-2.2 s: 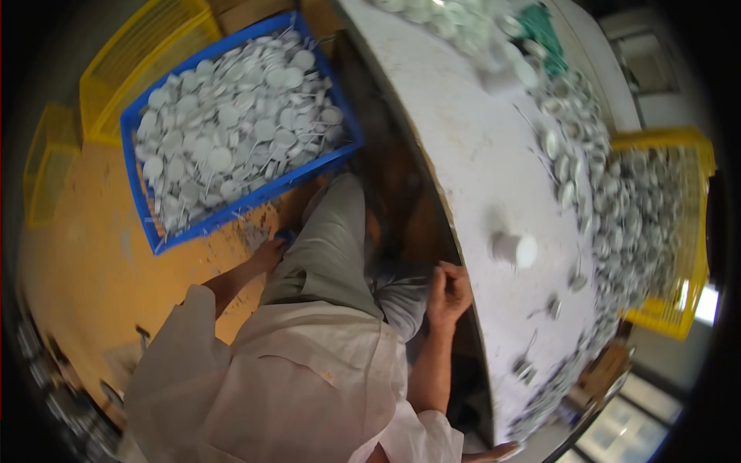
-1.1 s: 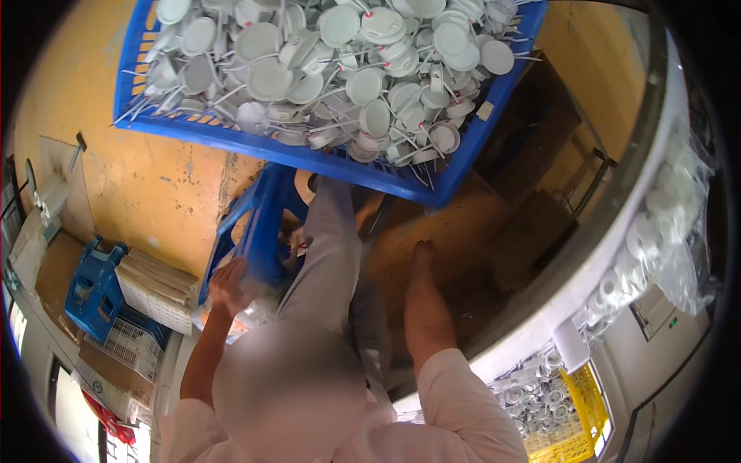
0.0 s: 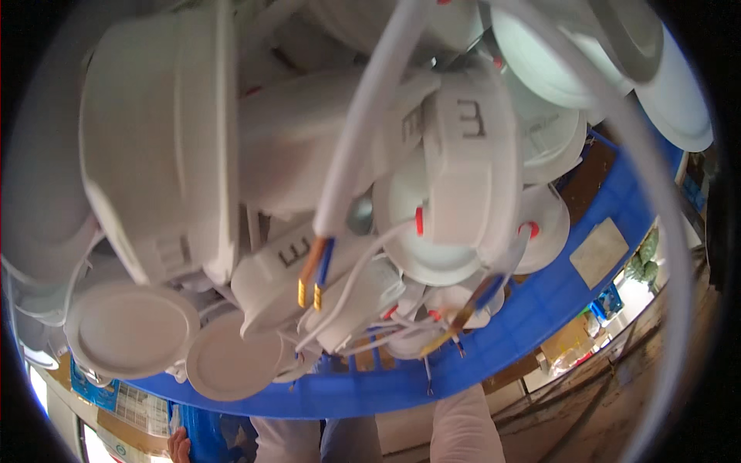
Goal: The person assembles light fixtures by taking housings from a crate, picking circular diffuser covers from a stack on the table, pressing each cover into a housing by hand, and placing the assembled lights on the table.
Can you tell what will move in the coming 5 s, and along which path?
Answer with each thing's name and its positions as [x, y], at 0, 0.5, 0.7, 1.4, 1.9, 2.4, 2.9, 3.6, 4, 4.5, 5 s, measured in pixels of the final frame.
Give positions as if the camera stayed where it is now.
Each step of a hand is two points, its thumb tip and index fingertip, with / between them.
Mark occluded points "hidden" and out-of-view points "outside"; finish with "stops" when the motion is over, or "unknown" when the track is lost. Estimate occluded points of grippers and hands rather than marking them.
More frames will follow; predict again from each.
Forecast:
left hand: outside/[187, 442] outside/[191, 434] outside/[191, 430] outside outside outside outside outside outside outside outside
right hand: [459, 297]/[455, 293] [460, 309]/[455, 303] [454, 328]/[448, 320] outside outside outside outside outside outside outside outside

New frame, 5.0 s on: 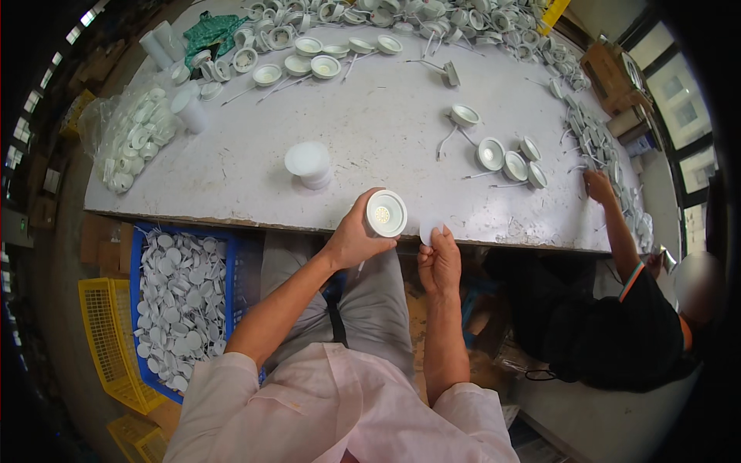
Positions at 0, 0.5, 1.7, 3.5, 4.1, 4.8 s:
white round light housing with wire: [386, 214] [377, 206] [371, 217] [200, 274] hidden hidden
white round light housing with wire: [490, 154] [490, 154] [490, 154] [493, 157] [474, 185] [431, 246]
white circular diffuser cover: [432, 233] [418, 224] [374, 217] [199, 273] hidden hidden
left hand: [392, 240]/[382, 190] [380, 235]/[370, 182] [382, 238]/[368, 191] [200, 277]/[196, 269] [269, 283]/[269, 275] [402, 286]/[404, 231]
right hand: [437, 230]/[433, 224] [424, 226]/[420, 218] [386, 219]/[387, 208] [483, 170]/[507, 153] [462, 194]/[487, 167] [430, 269]/[454, 223]

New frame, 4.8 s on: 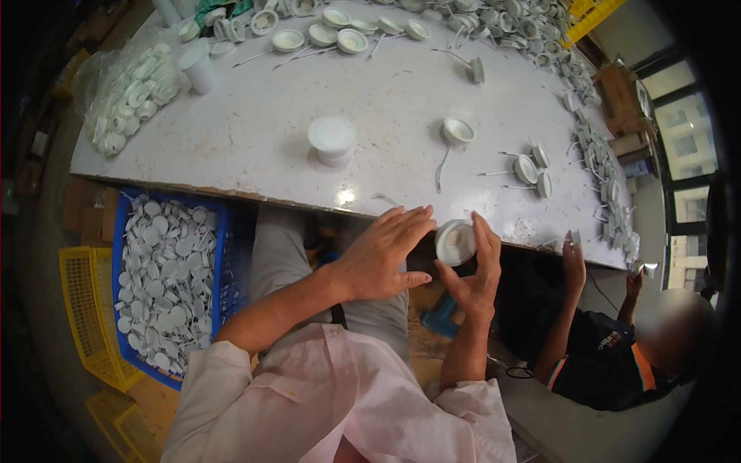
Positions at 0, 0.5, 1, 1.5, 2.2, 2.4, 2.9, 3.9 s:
white round light housing with wire: [455, 242] [338, 235] [314, 244] [317, 225] [334, 223] [333, 225] [330, 228] [221, 225]
white circular diffuser cover: [331, 133] [331, 133] [333, 135] [372, 168] [340, 221] [339, 222] [335, 226] [231, 223]
left hand: [419, 278]/[428, 223] [350, 270]/[344, 209] [335, 269]/[317, 223] [337, 252]/[319, 204] [343, 229]/[337, 203] [338, 228]/[333, 203] [332, 230]/[328, 207] [232, 230]/[216, 212]
right hand: [444, 262]/[476, 221] [376, 241]/[379, 193] [352, 129]/[363, 145] [388, 173]/[383, 181] [365, 245]/[350, 226] [365, 245]/[347, 227] [355, 250]/[344, 233] [448, 145]/[480, 135]

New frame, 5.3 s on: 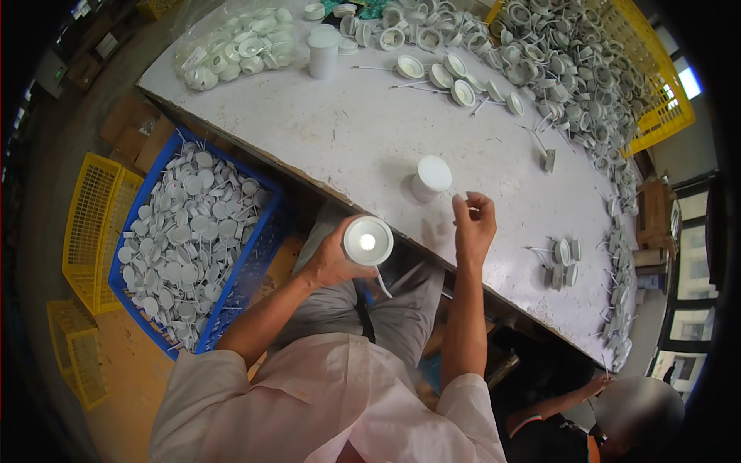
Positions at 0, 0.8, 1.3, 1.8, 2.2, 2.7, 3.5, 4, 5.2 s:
white round light housing with wire: [367, 241] [376, 257] [403, 242] [408, 247] [406, 254] [396, 252] [191, 208] hidden hidden
white round light housing with wire: hidden hidden hidden hidden [552, 254] [552, 254] [552, 254] [538, 246] [394, 245]
white circular diffuser cover: [434, 174] [461, 188] [427, 245] [405, 246] [402, 254] [393, 253] [189, 208] hidden hidden
left hand: [377, 273]/[367, 219] [382, 287]/[376, 235] [402, 273]/[401, 221] [406, 256]/[405, 226] [400, 259]/[404, 232] [395, 245]/[397, 234] [191, 215]/[181, 205] [301, 250]/[304, 239] [398, 269]/[394, 219]
right hand: [454, 200]/[462, 199] [471, 186]/[467, 194] [436, 243]/[435, 240] [409, 248]/[419, 245] [405, 253]/[417, 257] [395, 254]/[411, 258] [543, 265]/[565, 261] [531, 262]/[542, 256] [447, 175]/[451, 190]

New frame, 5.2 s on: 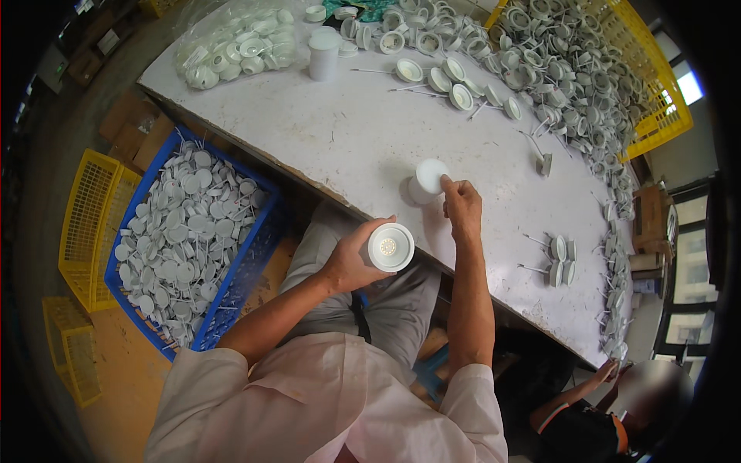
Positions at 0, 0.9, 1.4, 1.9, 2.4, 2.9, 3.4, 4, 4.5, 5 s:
white round light housing with wire: [390, 247] [404, 241] [410, 246] [409, 252] [402, 254] [194, 214] hidden hidden hidden hidden
white round light housing with wire: [556, 273] [556, 273] [556, 273] [556, 273] [556, 273] [557, 275] [499, 250] [383, 243] [375, 255] [387, 251]
white circular diffuser cover: [433, 176] [452, 254] [412, 246] [412, 253] [405, 254] [193, 214] hidden hidden hidden hidden
white circular diffuser cover: hidden [431, 176] [431, 176] [431, 176] [431, 176] [431, 176] [431, 176] [431, 176] [436, 178] [450, 189]
left hand: [394, 271]/[390, 221] [402, 266]/[398, 220] [409, 259]/[408, 225] [404, 250]/[410, 229] [394, 253]/[397, 231] [193, 213]/[184, 206] [282, 245]/[285, 226] [388, 275]/[386, 222] [380, 283]/[375, 236] [389, 278]/[386, 234]
right hand: [444, 178]/[448, 193] [448, 249]/[451, 239] [411, 271]/[413, 258] [411, 275]/[415, 264] [414, 283]/[416, 269] [549, 269]/[568, 286] [481, 257]/[522, 253] [421, 247]/[448, 213] [445, 176]/[451, 191] [460, 188]/[451, 195]

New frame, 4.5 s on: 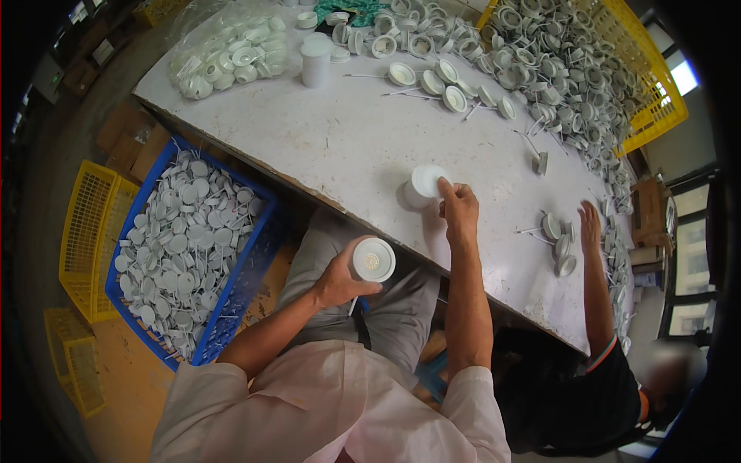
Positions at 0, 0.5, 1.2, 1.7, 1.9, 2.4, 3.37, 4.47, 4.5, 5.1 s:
white round light housing with wire: [373, 260] [386, 256] [405, 246] [405, 250] [405, 253] [411, 251] [209, 230] hidden hidden hidden
white round light housing with wire: [541, 163] [541, 163] [541, 163] [541, 163] [541, 163] [541, 163] [529, 211] [378, 283] [373, 278] [367, 278]
white circular diffuser cover: [431, 181] [445, 191] [407, 249] [402, 250] [402, 253] [409, 250] [206, 231] hidden hidden hidden
left hand: [378, 288]/[372, 241] [387, 283]/[383, 238] [409, 270]/[405, 229] [406, 255]/[405, 231] [403, 255]/[406, 231] [407, 254]/[413, 227] [206, 222]/[205, 220] [371, 314]/[384, 253] [368, 311]/[377, 252] [369, 304]/[362, 257]
right hand: [440, 179]/[447, 194] [456, 190]/[447, 197] [426, 271]/[423, 247] [407, 280]/[409, 250] [404, 277]/[408, 256] [412, 274]/[416, 254] [518, 214]/[547, 205] [389, 303]/[384, 263] [392, 295]/[389, 254] [439, 186]/[433, 205]

